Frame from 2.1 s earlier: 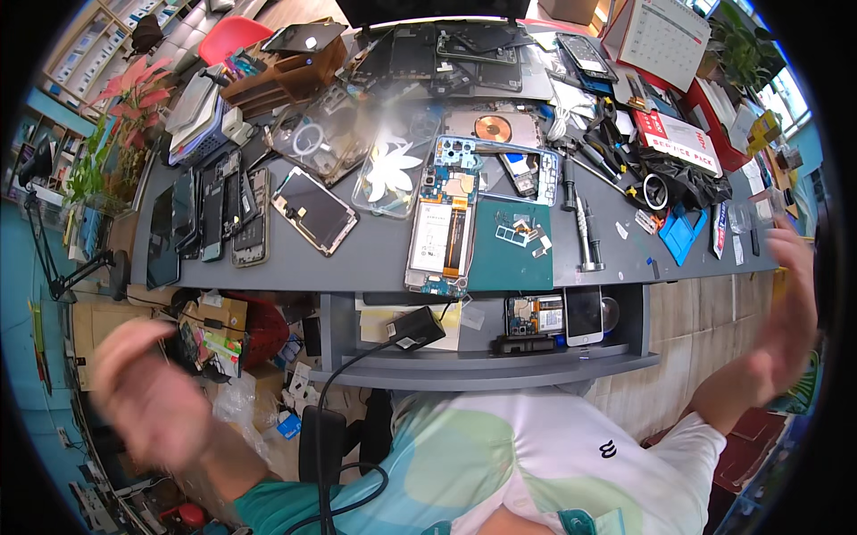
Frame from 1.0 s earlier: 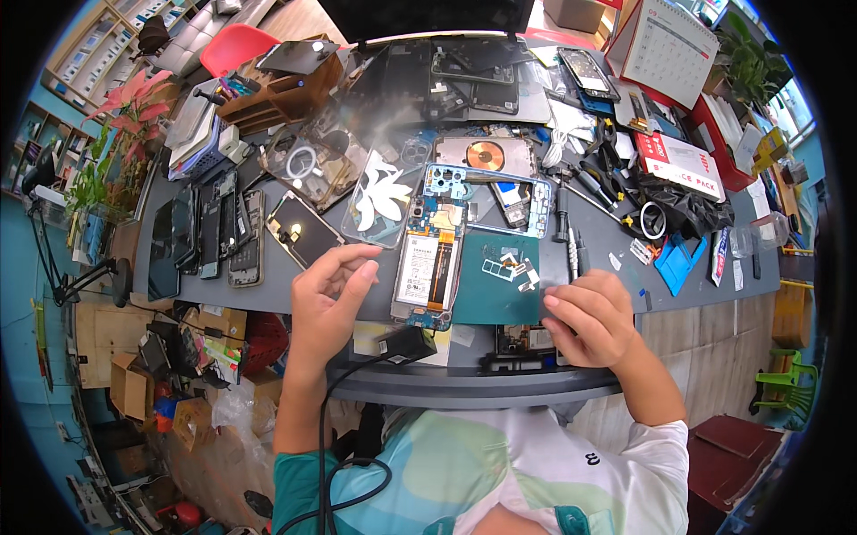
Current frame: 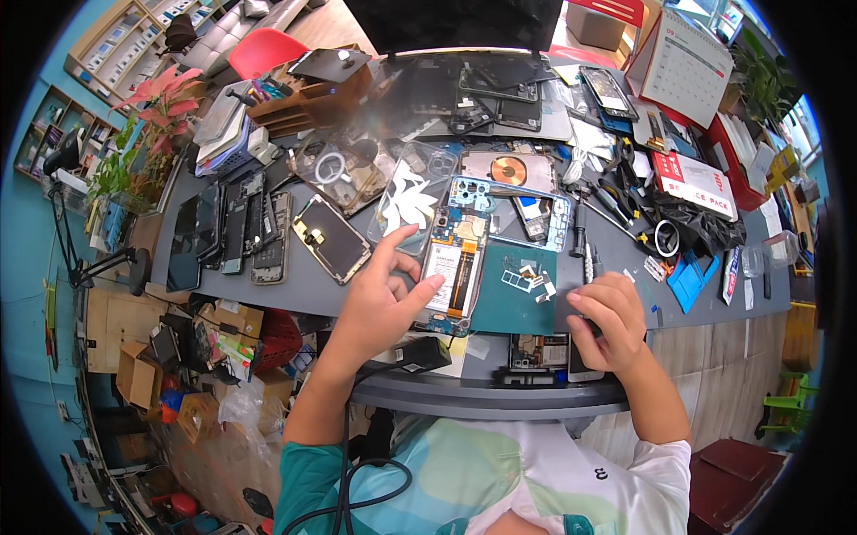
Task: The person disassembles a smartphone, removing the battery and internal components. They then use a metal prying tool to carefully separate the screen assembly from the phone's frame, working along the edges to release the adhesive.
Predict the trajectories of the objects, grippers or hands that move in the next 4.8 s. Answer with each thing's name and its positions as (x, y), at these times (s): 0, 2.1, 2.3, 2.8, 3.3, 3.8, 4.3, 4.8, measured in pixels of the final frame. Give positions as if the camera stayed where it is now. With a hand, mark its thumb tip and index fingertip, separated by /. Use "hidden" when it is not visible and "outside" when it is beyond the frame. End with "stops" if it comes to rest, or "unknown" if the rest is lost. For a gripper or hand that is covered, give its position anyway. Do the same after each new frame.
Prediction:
smartphone frame with battery: (454, 259) (454, 259) (454, 259) (451, 258) (455, 253) (461, 262) (476, 263) (480, 272)
blue phone motherboard: (463, 225) (463, 225) (463, 225) (463, 224) (467, 208) (471, 217) (498, 220) (496, 226)
left hand: (435, 283)/(411, 230) (348, 274)/(342, 213) (462, 296)/(422, 219) (459, 286)/(421, 225) (450, 262)/(448, 240) (454, 276)/(454, 245) (337, 418)/(333, 423) (367, 407)/(382, 398)

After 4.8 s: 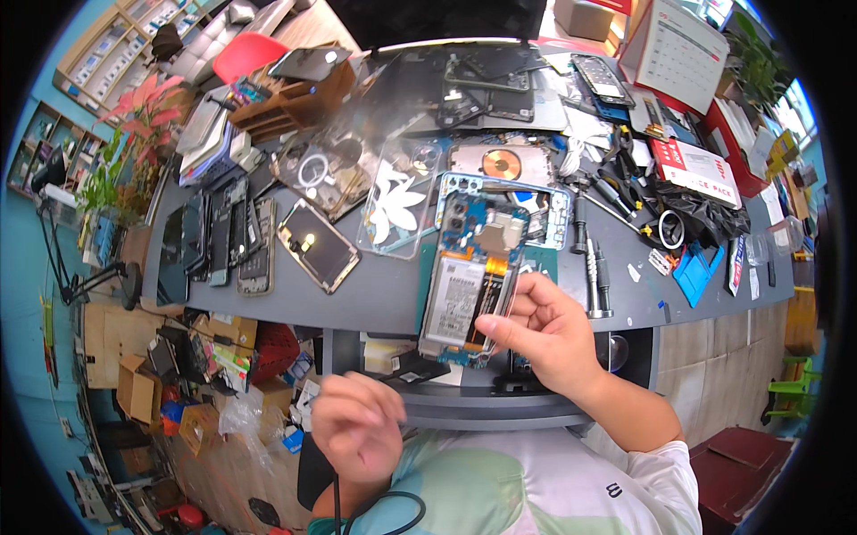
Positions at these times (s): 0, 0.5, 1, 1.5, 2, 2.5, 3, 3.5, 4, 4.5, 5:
smartphone frame with battery: (474, 277) (463, 277) (433, 260) (432, 273) (433, 279) (430, 279) (432, 280) (429, 284) (430, 282) (413, 276) (417, 278)
blue phone motherboard: (489, 227) (464, 229) (422, 211) (430, 225) (435, 229) (431, 227) (431, 225) (423, 230) (421, 229) (407, 225) (414, 225)
left hand: (360, 425)/(374, 416) (451, 292)/(438, 248) (413, 261)/(442, 237) (396, 267)/(457, 246) (400, 272)/(459, 253) (390, 271)/(459, 250) (400, 271)/(456, 248) (398, 265)/(466, 255) (398, 265)/(464, 253) (385, 266)/(455, 248) (381, 265)/(456, 248)
right hand: (484, 325)/(481, 294) (491, 322)/(482, 291) (520, 294)/(522, 260) (477, 294)/(460, 263) (464, 280)/(460, 258) (456, 273)/(460, 258) (453, 268)/(463, 257) (455, 267)/(466, 257) (452, 268)/(460, 254) (478, 339)/(476, 322) (471, 377)/(441, 347)

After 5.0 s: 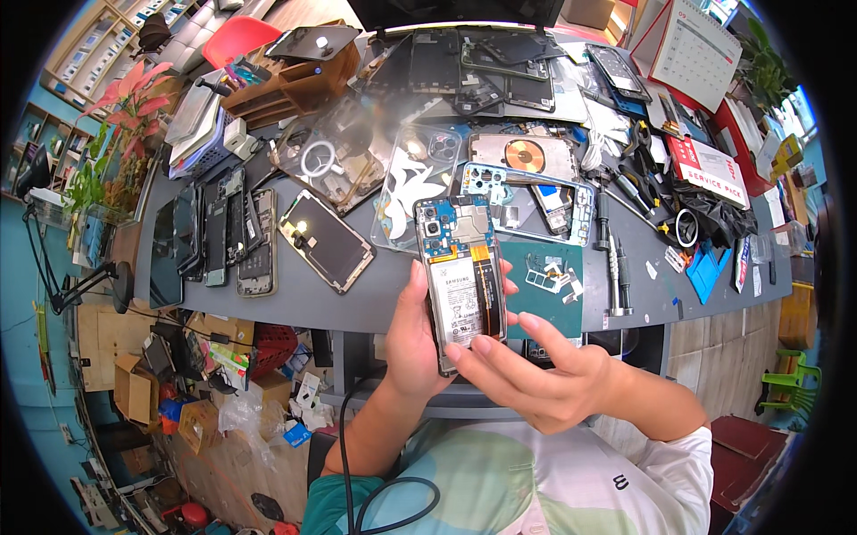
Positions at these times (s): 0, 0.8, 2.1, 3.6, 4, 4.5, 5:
smartphone frame with battery: (461, 284) (462, 281) (460, 285) (473, 290) (462, 284) (466, 277) (512, 290)
blue phone motherboard: (458, 223) (459, 222) (458, 226) (473, 234) (444, 226) (441, 241) hidden
left hand: (402, 261)/(481, 242) (406, 259)/(485, 244) (405, 263)/(480, 243) (420, 268)/(492, 254) (417, 266)/(461, 226) (436, 302)/(432, 222) (513, 326)/(410, 228)
right hand: (501, 379)/(470, 350) (493, 387)/(474, 353) (504, 347)/(490, 327) (506, 266)/(518, 251) (527, 304)/(556, 244) (488, 365)/(508, 242) (549, 373)/(530, 250)

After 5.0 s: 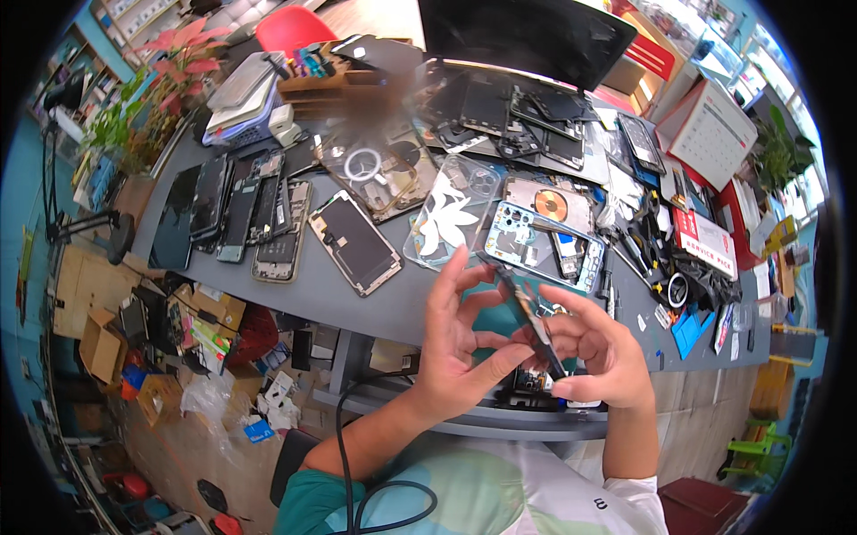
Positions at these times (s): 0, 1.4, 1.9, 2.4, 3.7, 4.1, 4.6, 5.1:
smartphone frame with battery: (528, 318) (517, 341) (512, 333) (498, 318) (495, 324) (492, 323) (488, 326) (522, 315)
blue phone motherboard: hidden (488, 311) (480, 301) (456, 287) (444, 293) (440, 293) (435, 294) (462, 274)
left hand: (524, 350)/(449, 247) (512, 360)/(463, 288) (497, 347)/(451, 274) (478, 347)/(465, 246) (437, 359)/(449, 257) (423, 364)/(448, 272) (410, 364)/(439, 277) (423, 358)/(450, 276)
right hand: (550, 395)/(545, 288) (555, 408)/(553, 294) (545, 402)/(557, 283) (525, 395)/(566, 266) (528, 399)/(578, 270) (529, 400)/(582, 271) (526, 407)/(585, 269) (541, 414)/(621, 257)

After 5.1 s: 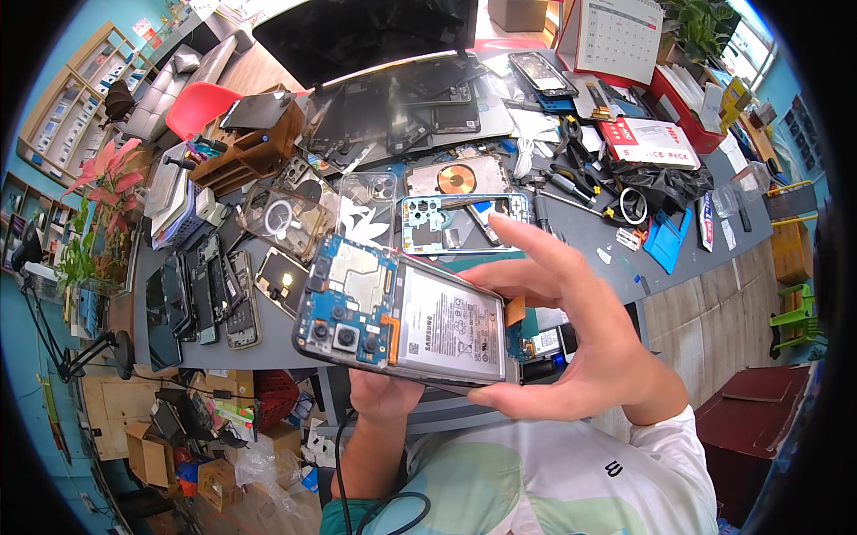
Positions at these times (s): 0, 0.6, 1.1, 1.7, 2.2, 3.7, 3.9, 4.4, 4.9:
smartphone frame with battery: (407, 316) (483, 191) (462, 293) (449, 300) (447, 306) (439, 299) stops
phone screen panel with orange flex cable: hidden (394, 324) (336, 318) (357, 313) (348, 300) (473, 375) (478, 378) (482, 378) (486, 382)
blue phone motherboard: (352, 294) (438, 250) (486, 226) stops
left hand: (370, 374)/(382, 288) (331, 316)/(402, 269) (289, 310)/(321, 269) (341, 305)/(314, 274) (345, 305)/(302, 276) (473, 365)/(470, 332) (475, 374)/(470, 338) (483, 388)/(474, 340) (479, 393)/(480, 340)
right hand: (485, 399)/(497, 215) (552, 320)/(514, 188) (513, 281)/(467, 294) (491, 296)/(468, 287) (481, 378)/(482, 296) (505, 337)/(496, 307) (503, 340)/(498, 303) (510, 346)/(508, 314) (510, 345)/(510, 314)

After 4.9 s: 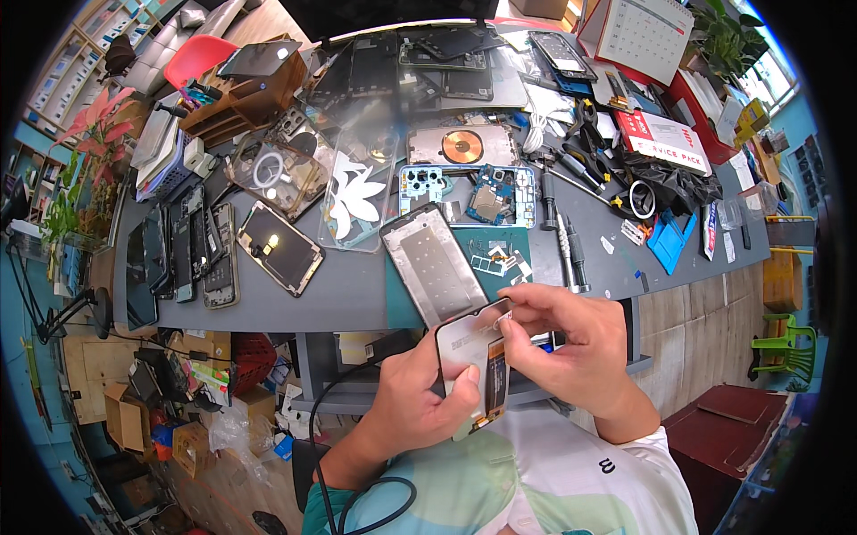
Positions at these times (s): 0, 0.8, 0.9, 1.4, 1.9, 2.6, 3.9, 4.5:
phone screen panel with orange flex cable: (475, 364) (478, 363) (478, 363) (478, 362) (480, 349) (495, 355) (489, 354) (469, 356)
left hand: (467, 375)/(472, 317) (476, 373)/(476, 313) (475, 375)/(474, 316) (477, 375)/(473, 317) (483, 369)/(478, 304) (488, 375)/(488, 305) (486, 368)/(490, 313) (462, 337)/(466, 316)
right hand: (505, 327)/(509, 294) (511, 323)/(505, 293) (513, 321)/(508, 291) (513, 322)/(512, 291) (515, 339)/(518, 317) (514, 336)/(518, 323) (523, 328)/(525, 317) (502, 323)/(517, 303)

